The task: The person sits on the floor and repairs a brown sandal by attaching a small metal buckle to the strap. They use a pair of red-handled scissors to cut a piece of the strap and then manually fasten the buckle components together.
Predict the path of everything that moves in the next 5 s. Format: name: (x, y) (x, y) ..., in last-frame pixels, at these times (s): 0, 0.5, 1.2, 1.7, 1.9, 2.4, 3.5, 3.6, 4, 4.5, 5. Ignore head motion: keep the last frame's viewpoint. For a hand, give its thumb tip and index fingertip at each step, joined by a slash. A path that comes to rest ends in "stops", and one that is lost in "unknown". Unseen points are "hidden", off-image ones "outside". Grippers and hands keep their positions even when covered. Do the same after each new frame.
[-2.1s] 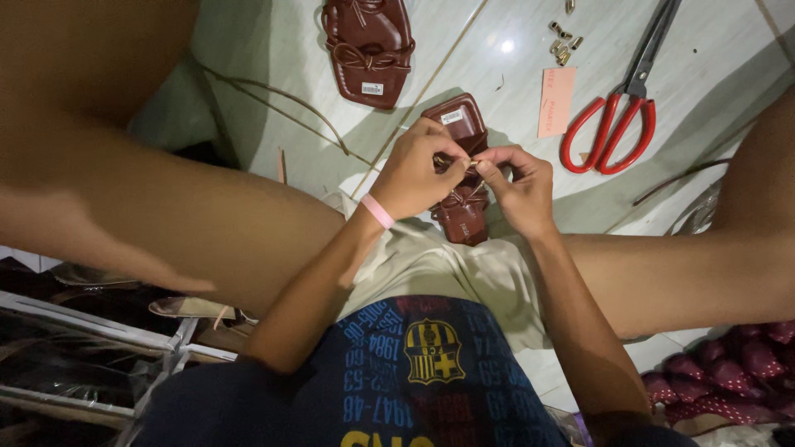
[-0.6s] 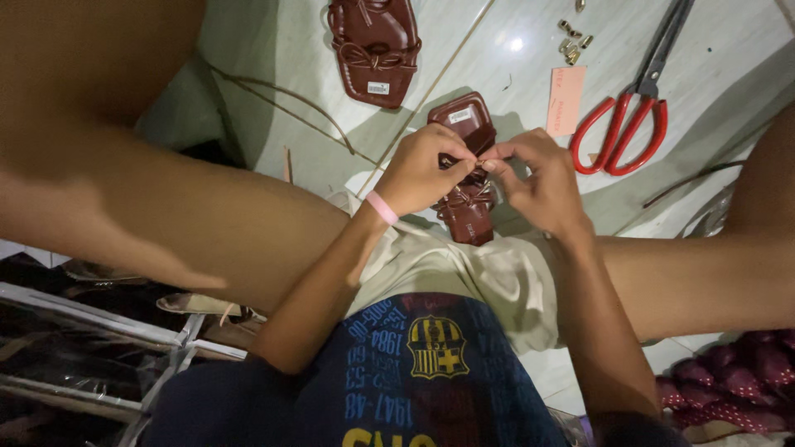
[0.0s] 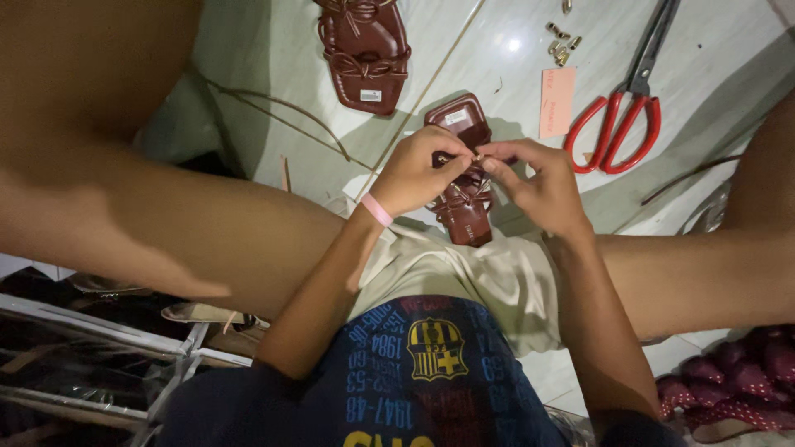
left hand: (468, 161)/(468, 155) (466, 179)/(471, 149) (465, 168)/(469, 152) (463, 168)/(470, 155) (465, 170)/(472, 156) (452, 179)/(482, 131) (459, 183)/(472, 156) (461, 183)/(474, 155) (460, 176)/(467, 151) stops

